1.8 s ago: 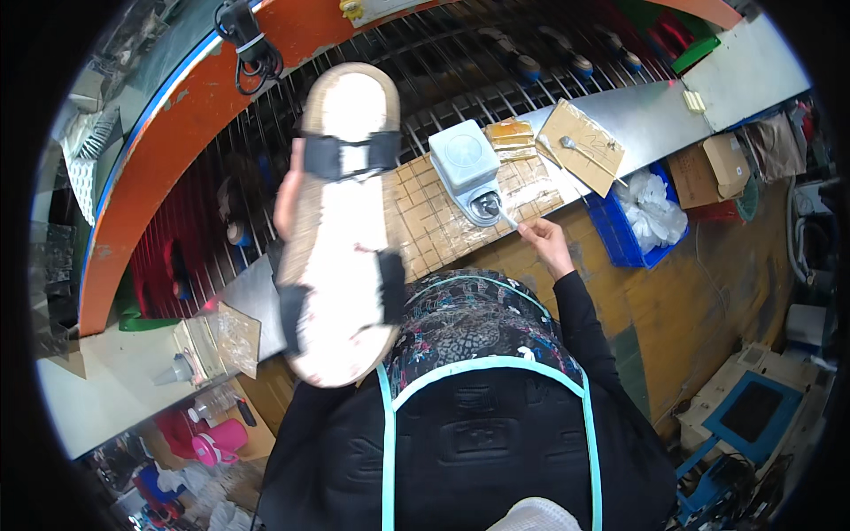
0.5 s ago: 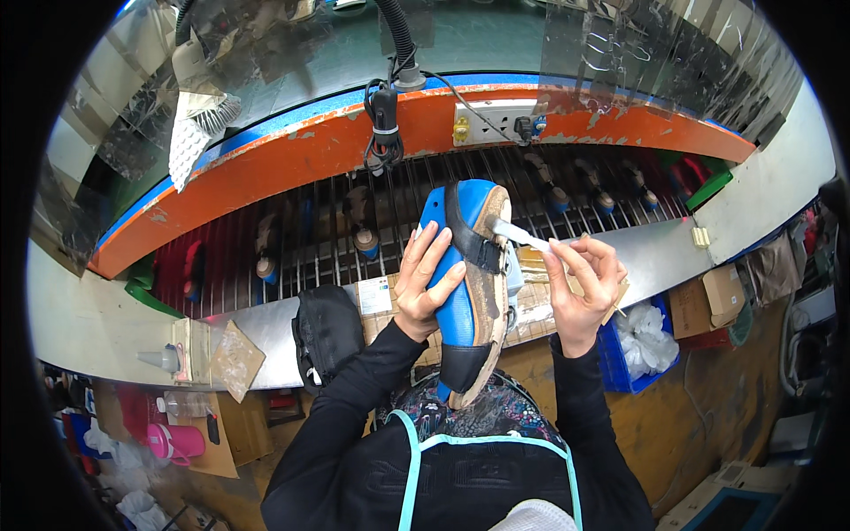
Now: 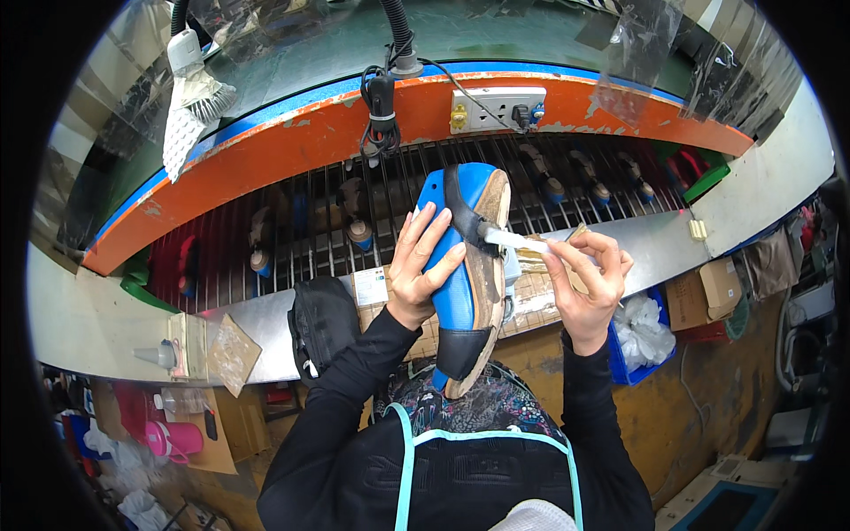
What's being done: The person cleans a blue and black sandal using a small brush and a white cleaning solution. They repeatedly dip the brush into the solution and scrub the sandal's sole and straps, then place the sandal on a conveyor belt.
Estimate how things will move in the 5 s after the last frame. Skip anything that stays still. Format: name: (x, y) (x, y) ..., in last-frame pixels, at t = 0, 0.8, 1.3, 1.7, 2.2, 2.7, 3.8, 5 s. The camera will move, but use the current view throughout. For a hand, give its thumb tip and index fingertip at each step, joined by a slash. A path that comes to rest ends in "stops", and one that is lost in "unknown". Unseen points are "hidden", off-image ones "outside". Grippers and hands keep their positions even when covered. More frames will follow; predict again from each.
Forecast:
black-strapped sandal on blue last: (471, 272) (477, 271) (460, 268) (447, 264) (445, 267) (437, 261) (424, 268) (433, 273)
small white brush: (518, 242) (528, 240) (509, 296) (502, 314) (491, 267) (487, 250) (479, 301) (486, 300)
left hand: (466, 264)/(467, 246) (472, 258)/(477, 240) (458, 248)/(449, 233) (447, 244)/(434, 232) (440, 256)/(440, 245) (434, 249)/(440, 242) (418, 243)/(410, 232) (426, 256)/(424, 243)
right hand: (545, 258)/(552, 242) (558, 251)/(566, 237) (527, 297)/(530, 282) (513, 325)/(515, 313) (511, 286)/(518, 272) (509, 272)/(520, 257) (498, 313)/(507, 298) (504, 312)/(510, 298)

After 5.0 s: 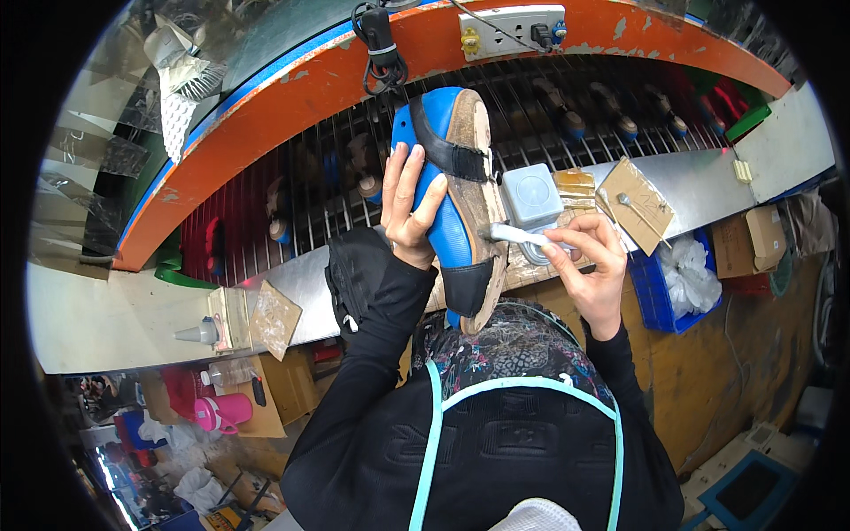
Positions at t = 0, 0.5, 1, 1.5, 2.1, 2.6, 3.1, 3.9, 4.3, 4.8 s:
black-strapped sandal on blue last: (462, 210) (467, 198) (470, 189) (465, 184) (468, 175) (471, 168) (468, 181) (466, 180) (470, 179) (482, 178)
small white brush: (523, 236) (536, 225) (527, 245) (529, 218) (533, 233) (530, 196) (529, 240) (530, 232) (536, 216) (539, 221)
left hand: (454, 192)/(448, 178) (463, 175)/(446, 156) (473, 172)/(441, 142) (460, 166)/(442, 139) (437, 165)/(437, 133) (449, 162)/(442, 128) (443, 175)/(440, 138) (449, 174)/(442, 137) (447, 174)/(444, 136) (463, 176)/(458, 141)
right hand: (544, 250)/(549, 233) (553, 235)/(561, 220) (539, 262)/(542, 248) (542, 234)/(550, 219) (539, 244)/(542, 228) (544, 213)/(547, 203) (544, 257)/(544, 245) (546, 244)/(549, 230) (550, 230)/(555, 217) (547, 233)/(552, 218)

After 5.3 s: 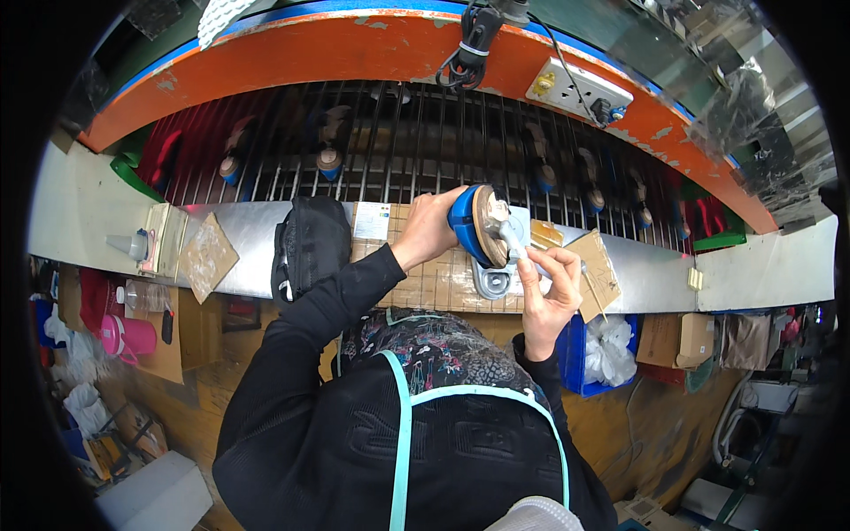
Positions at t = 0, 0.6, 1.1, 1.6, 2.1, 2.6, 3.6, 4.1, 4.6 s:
black-strapped sandal on blue last: (478, 226) (479, 233) (478, 240) (407, 230) (374, 221) (453, 224) (484, 226) (488, 228) (486, 233)
small white brush: (518, 246) (521, 236) (526, 244) (509, 297) (506, 303) (545, 239) (550, 198) (545, 209) (541, 210)
left hand: (469, 228)/(476, 195) (466, 289)/(482, 245) (464, 302)/(483, 268) (341, 199)/(405, 184) (339, 179)/(412, 189) (422, 186)/(460, 201) (471, 266)/(472, 206) (481, 257)/(479, 202) (480, 237)/(485, 218)
right hand: (518, 261)/(529, 248) (522, 246)/(530, 233) (531, 255)/(538, 242) (517, 307)/(520, 307) (515, 307)/(510, 313) (554, 264)/(564, 254) (555, 215)/(564, 202) (552, 227)/(562, 213) (553, 228)/(563, 215)

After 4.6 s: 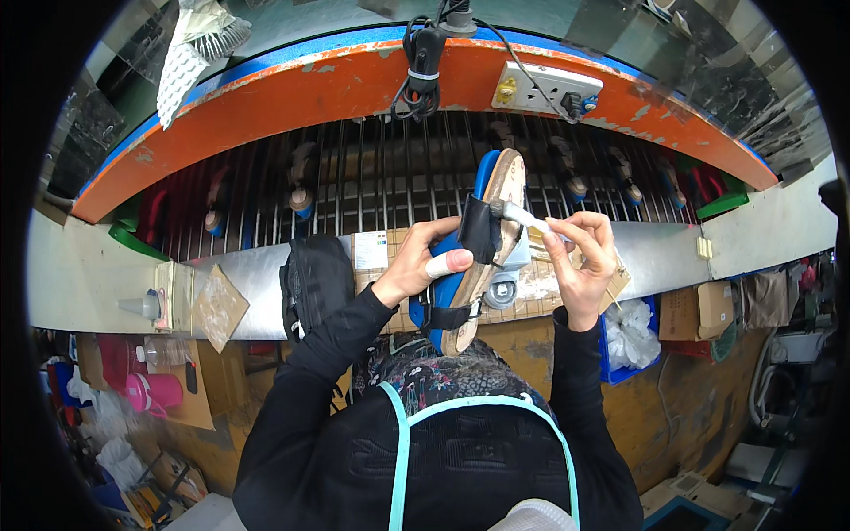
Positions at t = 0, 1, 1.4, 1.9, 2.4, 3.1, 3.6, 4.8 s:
black-strapped sandal on blue last: (475, 252) (478, 259) (481, 255) (480, 256) (475, 252) (458, 251) (457, 252) (451, 240)
small white brush: (527, 219) (535, 222) (535, 238) (532, 233) (540, 213) (506, 255) (495, 245) (489, 274)
left hand: (469, 259)/(474, 236) (478, 252)/(485, 238) (478, 239)/(487, 237) (478, 230)/(482, 248) (461, 211)/(486, 232) (432, 203)/(474, 219) (437, 219)/(464, 227) (432, 202)/(458, 213)
right hand: (543, 235)/(550, 220) (553, 238)/(561, 223) (554, 244)/(560, 228) (553, 243)/(559, 229) (551, 228)/(560, 215) (519, 270)/(520, 259) (509, 264)/(514, 251) (514, 286)/(517, 271)

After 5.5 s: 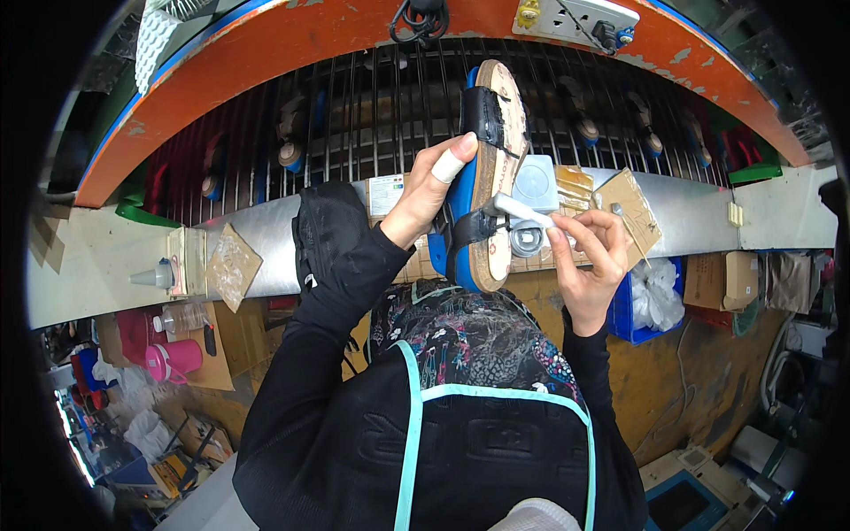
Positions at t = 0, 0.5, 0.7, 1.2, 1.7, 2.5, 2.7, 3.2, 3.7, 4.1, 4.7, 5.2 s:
black-strapped sandal on blue last: (483, 177) (482, 173) (482, 174) (475, 176) (476, 182) (436, 175) (431, 177) (433, 188) (443, 211) (432, 247) (469, 261) (472, 208)
small white brush: (527, 214) (524, 208) (524, 211) (519, 225) (552, 156) (499, 233) (497, 224) (500, 240) (499, 238) (488, 237) (490, 233) (526, 206)
left hand: (464, 135)/(489, 150) (465, 138)/(484, 147) (466, 138)/(485, 148) (458, 130)/(484, 147) (454, 140)/(488, 145) (427, 143)/(442, 142) (426, 145)/(440, 142) (424, 131)/(451, 143) (447, 144)/(479, 159) (463, 224)/(504, 218) (486, 222)/(533, 303) (462, 156)/(510, 172)
right hand: (549, 235)/(557, 219) (548, 226)/(556, 210) (551, 229)/(559, 211) (539, 241)/(545, 224) (565, 183)/(570, 172) (519, 248)/(522, 234) (515, 242)/(522, 226) (520, 254)/(521, 235) (522, 245)/(519, 226) (507, 233)/(502, 217) (515, 223)/(504, 206) (552, 213)/(550, 196)

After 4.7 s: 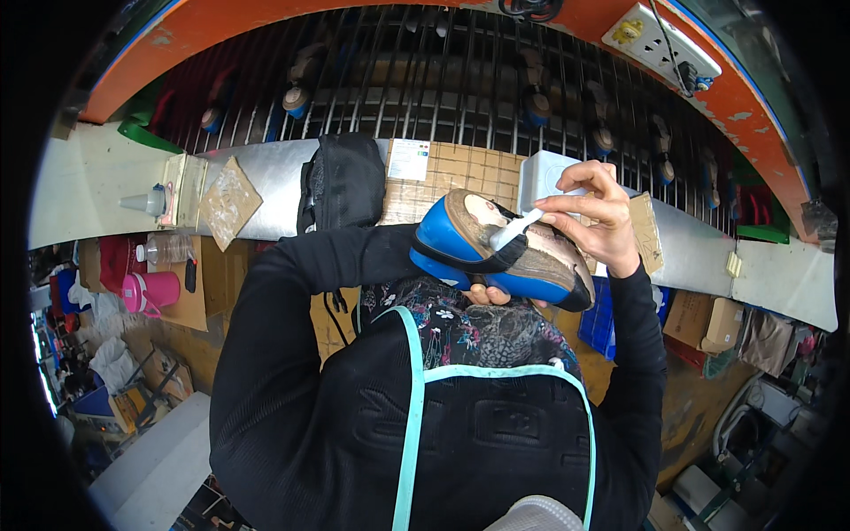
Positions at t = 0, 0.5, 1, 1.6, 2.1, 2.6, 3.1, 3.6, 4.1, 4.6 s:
black-strapped sandal on blue last: (502, 252) (505, 196) (514, 170) (488, 163) (405, 98) (380, 104) (384, 86) (384, 86) (384, 86) hidden
small white brush: (518, 226) (560, 208) (575, 150) (569, 132) (545, 177) (546, 122) (560, 118) (575, 114) (566, 258) (544, 245)
black-strapped sandal on blue last: (535, 97) (535, 97) (535, 97) (535, 97) (535, 97) (532, 107) (529, 119) (526, 131) (462, 212) (355, 143)
left hand: (512, 212)/(539, 303) (499, 139)/(542, 168) (469, 127)/(501, 155) (434, 122)/(480, 137) (379, 93)/(419, 106) (354, 102)/(377, 98) (391, 129)/(411, 140) (460, 130)/(474, 150) (449, 237)/(474, 207) (388, 214)/(325, 85)
right hand: (544, 222)/(539, 203) (583, 222)/(585, 205) (589, 181)/(598, 164) (580, 158)/(586, 149) (551, 197)/(552, 189) (552, 136)/(545, 139) (502, 93)/(511, 86) (539, 135)/(563, 138) (569, 274)/(565, 274) (551, 255)/(553, 257)

